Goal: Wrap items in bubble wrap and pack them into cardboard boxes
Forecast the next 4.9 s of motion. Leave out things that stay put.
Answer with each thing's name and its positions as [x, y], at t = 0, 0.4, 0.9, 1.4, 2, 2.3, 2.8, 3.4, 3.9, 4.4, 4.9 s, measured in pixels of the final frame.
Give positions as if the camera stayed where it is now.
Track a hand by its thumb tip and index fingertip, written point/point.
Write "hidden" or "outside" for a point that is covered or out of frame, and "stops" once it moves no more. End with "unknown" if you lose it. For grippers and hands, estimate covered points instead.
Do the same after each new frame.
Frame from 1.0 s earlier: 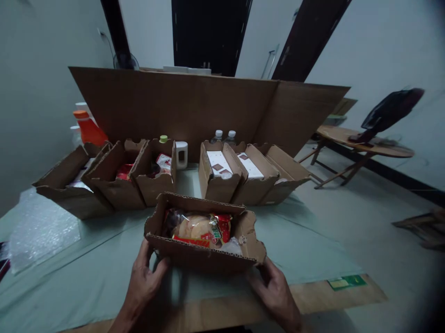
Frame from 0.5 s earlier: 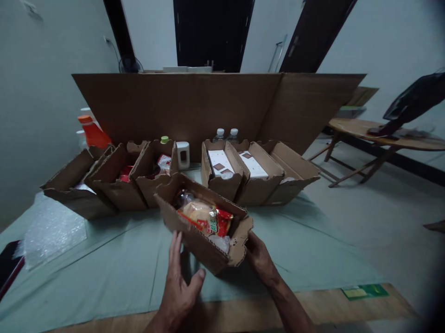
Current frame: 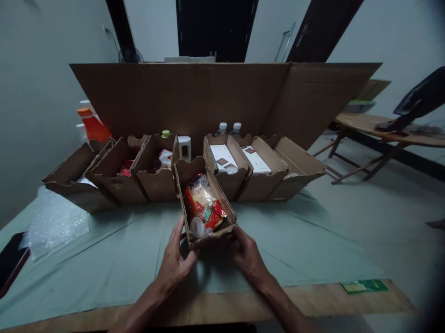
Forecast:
cardboard box with clear snack bag: [204, 205] [195, 174] [191, 151] stops
cardboard box with red-and-white pouch: [157, 168] [157, 168] [157, 168] [157, 168] [157, 168] [156, 171] [191, 236] [200, 204] [209, 195] stops
bubble wrap sheet: [56, 222] [56, 222] [56, 222] [56, 222] [56, 222] [56, 222] [56, 222] [56, 222] [56, 222] [56, 222] [45, 212]
left hand: [194, 245]/[186, 220] [181, 204]/[181, 199] [179, 224]/[179, 216] [179, 258]/[180, 260] [173, 245]/[176, 246] [156, 238]/[160, 235] [133, 267]/[118, 241] [170, 242]/[163, 220] [168, 270]/[176, 253] unknown
right hand: [227, 237]/[221, 233] [220, 235]/[214, 229] [220, 241]/[213, 236] [214, 245]/[211, 240] [165, 186]/[164, 168] [164, 186]/[162, 183] [261, 244]/[268, 215] [229, 240]/[228, 223] [226, 258]/[225, 244] [89, 242]/[77, 248] [63, 221]/[57, 225]

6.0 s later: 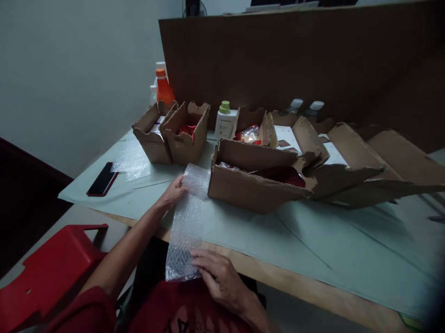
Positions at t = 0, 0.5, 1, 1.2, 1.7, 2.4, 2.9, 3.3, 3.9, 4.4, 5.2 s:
bubble wrap sheet: [188, 224] [180, 215] [185, 199] [184, 199] [184, 202] [184, 204] [184, 209] [184, 206] [200, 236] [309, 179] [245, 176]
left hand: [190, 189]/[192, 177] [156, 224]/[167, 202] [172, 207]/[174, 194] [172, 209]/[173, 194] [168, 225]/[173, 210] [172, 219]/[178, 210] [175, 220]/[178, 207] [174, 207]/[171, 196] [193, 237]/[195, 210] [222, 181]/[228, 171] [219, 189]/[227, 188]
right hand: [203, 269]/[188, 265] [192, 244]/[183, 243] [202, 211]/[205, 200] [193, 226]/[189, 215] [190, 221]/[185, 220] [191, 221]/[186, 215] [193, 222]/[189, 215] [194, 217]/[189, 208] [209, 245]/[203, 236] [321, 215]/[314, 200] [253, 185]/[259, 187]

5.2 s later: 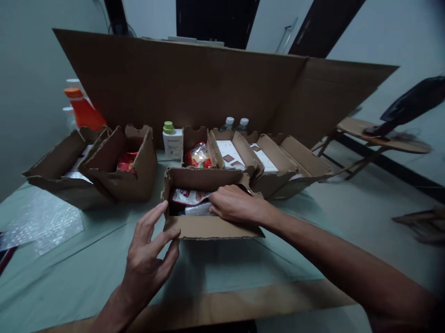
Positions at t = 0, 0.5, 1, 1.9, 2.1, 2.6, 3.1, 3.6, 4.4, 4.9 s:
cardboard box with red-and-white pouch: [210, 206] [207, 204] [165, 270] [135, 247] [137, 234] [146, 222] [146, 221] [152, 219] [155, 197] [155, 175]
bubble wrap sheet: [199, 209] [176, 155] stops
left hand: [173, 236]/[182, 232] [177, 227]/[159, 200] [140, 283]/[129, 276] unknown
right hand: [210, 210]/[216, 209] [248, 229]/[248, 202] [217, 277]/[212, 236] [178, 218]/[175, 196] [180, 213]/[174, 191] [182, 198]/[175, 186] [182, 211]/[174, 190] [186, 208]/[180, 192] [185, 213]/[179, 198] [186, 209]/[181, 205]

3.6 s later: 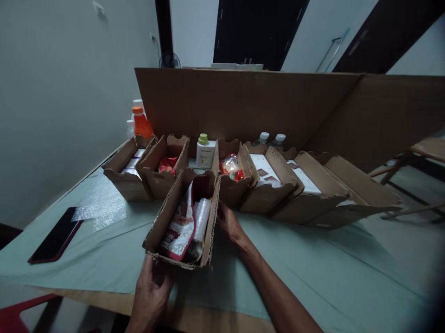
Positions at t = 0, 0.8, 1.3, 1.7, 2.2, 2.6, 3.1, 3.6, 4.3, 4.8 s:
cardboard box with red-and-white pouch: [186, 220] [190, 200] [191, 180] [192, 166] stops
cardboard box with red packets: [165, 166] [165, 166] [165, 166] [165, 166] [161, 168] [153, 227] [187, 259] [225, 214] stops
right hand: [213, 217]/[209, 201] [211, 222]/[207, 206] [212, 218]/[208, 214] [210, 217]/[206, 215] [164, 182]/[159, 174] [194, 247]/[183, 246] [225, 299]/[228, 264] [245, 248]/[248, 234] [250, 255]/[252, 244] [248, 253]/[251, 245]

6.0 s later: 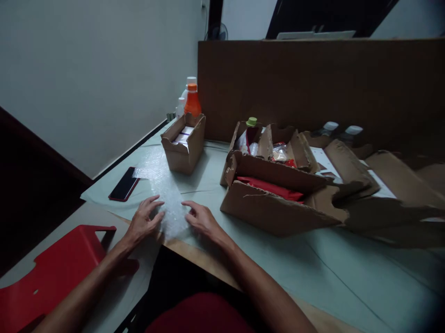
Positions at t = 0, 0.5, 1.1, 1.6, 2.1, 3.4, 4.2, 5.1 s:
bubble wrap sheet: [169, 203] [206, 250] [203, 217] [203, 213] [202, 222] [203, 229] [227, 260] [316, 191]
left hand: [161, 210]/[165, 203] [200, 223]/[204, 209] [184, 247]/[189, 219] [193, 220]/[197, 203] [186, 243]/[193, 230] [193, 226]/[193, 215] [221, 261]/[216, 236] [251, 221]/[267, 222]
right hand: [188, 217]/[180, 204] [225, 297]/[215, 290] [220, 254]/[210, 240] [212, 254]/[205, 235] [213, 242]/[205, 235] [208, 245]/[206, 229] [240, 280]/[233, 255] [337, 200]/[321, 194]

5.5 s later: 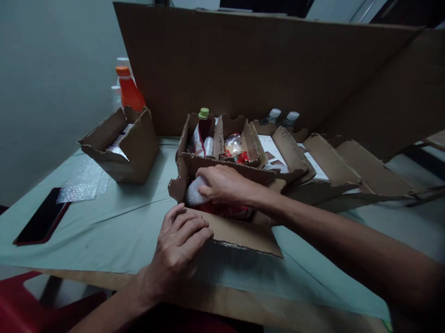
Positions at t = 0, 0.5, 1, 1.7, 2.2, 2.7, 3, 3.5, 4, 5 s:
cardboard box with red packets: [222, 205] [224, 205] [229, 204] [244, 233] [224, 227] [108, 228] [121, 207] [151, 172] [162, 152] [149, 146]
left hand: [202, 234]/[215, 233] [203, 231]/[214, 232] [188, 233]/[192, 215] [209, 251]/[199, 246] [188, 249]/[180, 241] [116, 271]/[96, 247] [131, 262]/[98, 243] [170, 214]/[139, 198] [175, 188]/[154, 175] [89, 204]/[82, 197]
right hand: [202, 186]/[199, 182] [191, 196]/[192, 188] [221, 198]/[216, 187] [271, 258]/[267, 245] [251, 247]/[250, 236] [162, 206]/[168, 174] [163, 192]/[161, 165] [178, 202]/[180, 185] [179, 201]/[182, 185] [115, 176]/[110, 176]

